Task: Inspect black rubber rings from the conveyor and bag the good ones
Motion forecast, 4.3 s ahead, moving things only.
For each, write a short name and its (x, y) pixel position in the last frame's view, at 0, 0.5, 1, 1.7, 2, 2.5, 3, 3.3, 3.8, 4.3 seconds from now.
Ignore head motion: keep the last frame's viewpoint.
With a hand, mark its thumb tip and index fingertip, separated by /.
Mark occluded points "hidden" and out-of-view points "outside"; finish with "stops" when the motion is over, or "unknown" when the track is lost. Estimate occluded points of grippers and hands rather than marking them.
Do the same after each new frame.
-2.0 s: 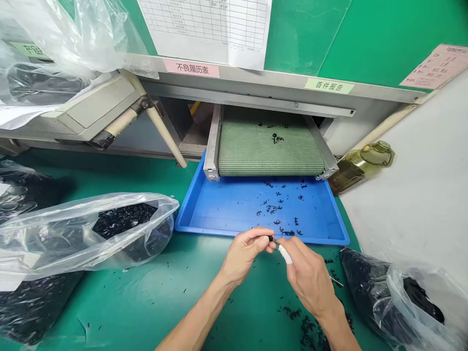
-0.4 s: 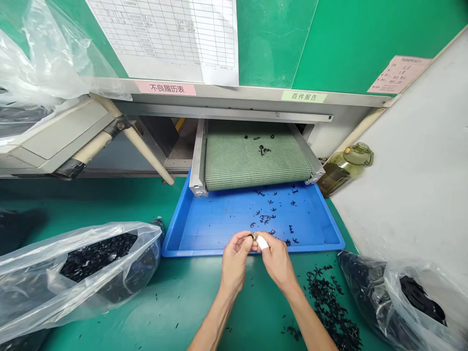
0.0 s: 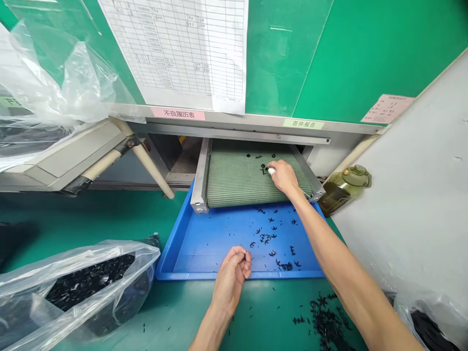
thin white-handled trimming tool: (291, 184) (292, 219) (294, 289) (301, 284) (300, 308) (278, 288) hidden hidden hidden hidden
black rubber ring: (264, 167) (247, 228) (238, 280) (250, 288) (251, 281) (248, 267) (243, 257) (240, 257) hidden hidden
black rubber ring: (273, 155) (273, 155) (273, 155) (273, 155) (273, 155) (273, 155) (273, 155) (276, 156) (242, 279) (243, 325)
left hand: (245, 252)/(244, 254) (233, 237)/(243, 236) (241, 266)/(254, 265) (249, 275)/(256, 274) (247, 272)/(253, 267) (245, 264)/(250, 257) (242, 253)/(243, 253) (239, 252)/(244, 251) (247, 267)/(256, 267) (247, 298)/(255, 289)
right hand: (277, 172)/(268, 165) (256, 219)/(246, 220) (275, 275)/(257, 264) (275, 283)/(264, 291) (269, 288)/(256, 290) (262, 273)/(253, 284) (281, 172)/(281, 168) (273, 161)/(273, 159) (260, 271)/(245, 266) (285, 305)/(266, 294)

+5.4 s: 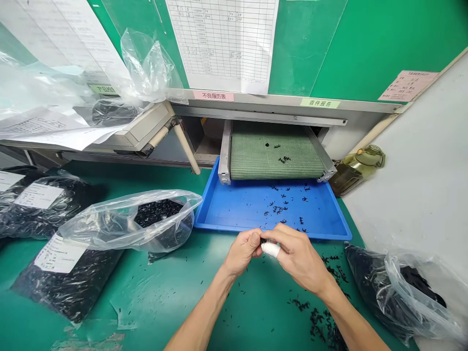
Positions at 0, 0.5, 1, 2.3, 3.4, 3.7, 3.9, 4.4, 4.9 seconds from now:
thin white-handled trimming tool: (306, 250) (307, 253) (309, 250) (299, 165) (301, 245) (304, 251) (306, 248) (307, 249) (311, 254)
black rubber ring: (263, 240) (265, 236) (265, 234) (254, 220) hidden hidden hidden hidden hidden
black rubber ring: (267, 144) (267, 144) (267, 144) (267, 144) (264, 229) (265, 231) (265, 230) (267, 231) (269, 234)
left hand: (257, 232)/(262, 247) (263, 232)/(269, 245) (264, 231)/(267, 245) (252, 214)/(259, 218) (263, 225)/(264, 226) (264, 229)/(268, 225) (264, 229)/(266, 228) (266, 230)/(267, 227) (270, 231)/(269, 228)
right hand: (274, 243)/(258, 238) (289, 247)/(270, 239) (286, 244)/(269, 235) (278, 151)/(274, 149) (283, 238)/(266, 225) (293, 243)/(275, 236) (289, 241)/(272, 232) (286, 244)/(277, 247) (282, 242)/(275, 243)

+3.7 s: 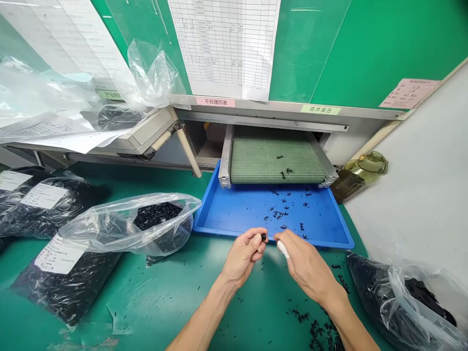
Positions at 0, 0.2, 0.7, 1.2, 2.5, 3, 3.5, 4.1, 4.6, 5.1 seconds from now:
thin white-handled trimming tool: (303, 259) (306, 257) (307, 258) (311, 264) (294, 280) (294, 305) (287, 303) (297, 318) (301, 334) outside
black rubber ring: (264, 237) (265, 235) (267, 237) (269, 240) (260, 253) (237, 267) (212, 246) (179, 217) hidden hidden
pile of black rubber trimmings: (328, 331) (328, 331) (328, 331) (328, 331) (328, 331) (328, 331) (328, 331) (328, 331) (328, 331) (383, 348)
left hand: (262, 235)/(267, 231) (263, 235)/(265, 234) (265, 237)/(266, 233) (269, 238)/(268, 234) (260, 245)/(264, 245) (236, 265)/(238, 259) (142, 219)/(150, 217) (165, 227)/(175, 222) (227, 273)/(228, 261) (312, 292)/(312, 277)
right hand: (293, 250)/(274, 242) (288, 248)/(271, 238) (286, 251)/(276, 254) (281, 249)/(274, 250) (286, 275)/(273, 266) (281, 303)/(271, 293) (281, 306)/(269, 292) (285, 308)/(270, 294) (294, 324)/(280, 303) outside

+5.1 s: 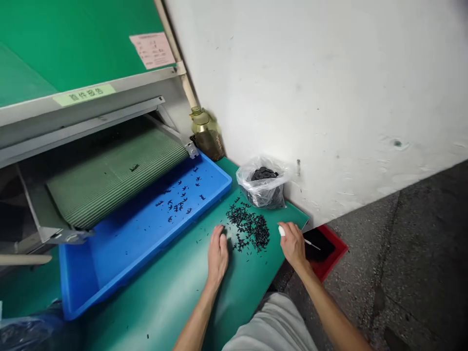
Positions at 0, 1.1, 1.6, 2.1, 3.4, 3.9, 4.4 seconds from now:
thin white-handled trimming tool: (303, 240) (288, 232) (238, 220) (202, 226) stops
pile of black rubber trimmings: (249, 227) (246, 226) (258, 230) (242, 233) (320, 249) (367, 246) hidden
left hand: (222, 237)/(223, 227) (229, 220)/(230, 212) (217, 221)/(223, 217) (237, 223)/(240, 216) (326, 232)/(327, 230) (361, 217)/(368, 218) unknown
right hand: (288, 233)/(280, 225) (286, 227)/(281, 221) (228, 236)/(217, 235) (248, 233)/(242, 224) (336, 245)/(333, 234) (389, 235)/(384, 232) (348, 240)/(344, 235)

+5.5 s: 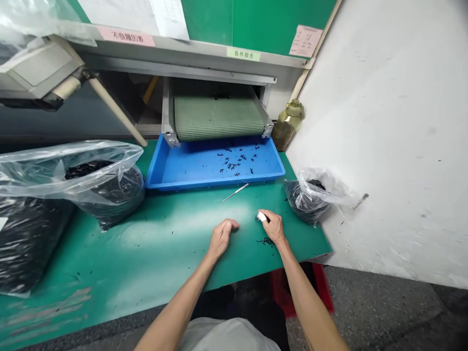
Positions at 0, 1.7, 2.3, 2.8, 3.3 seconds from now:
leftover black rubber crumbs: (264, 232) (266, 284) (261, 288) hidden hidden
left hand: (231, 220)/(236, 227) (270, 263)/(273, 262) (268, 257)/(274, 259) (260, 266)/(265, 271) (263, 266)/(273, 279)
right hand: (265, 213)/(259, 209) (269, 263)/(263, 265) (244, 257)/(240, 259) (238, 244)/(232, 242) (274, 264)/(268, 260)

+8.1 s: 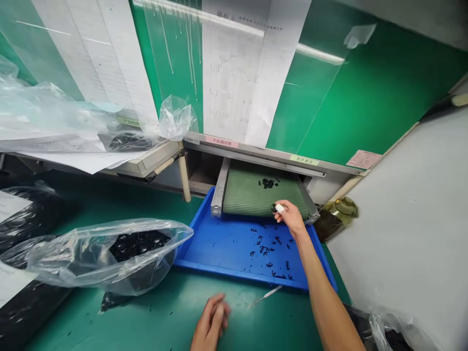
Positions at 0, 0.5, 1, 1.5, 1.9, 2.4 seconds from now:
black rubber ring: (275, 209) (253, 265) (263, 251) hidden hidden hidden
black rubber ring: hidden hidden hidden hidden (279, 192) (269, 211)
right hand: (278, 207)/(273, 205) (255, 270)/(250, 265) (267, 247)/(262, 248) (274, 186)/(269, 181) (279, 189)/(279, 187) (268, 213)/(266, 209)

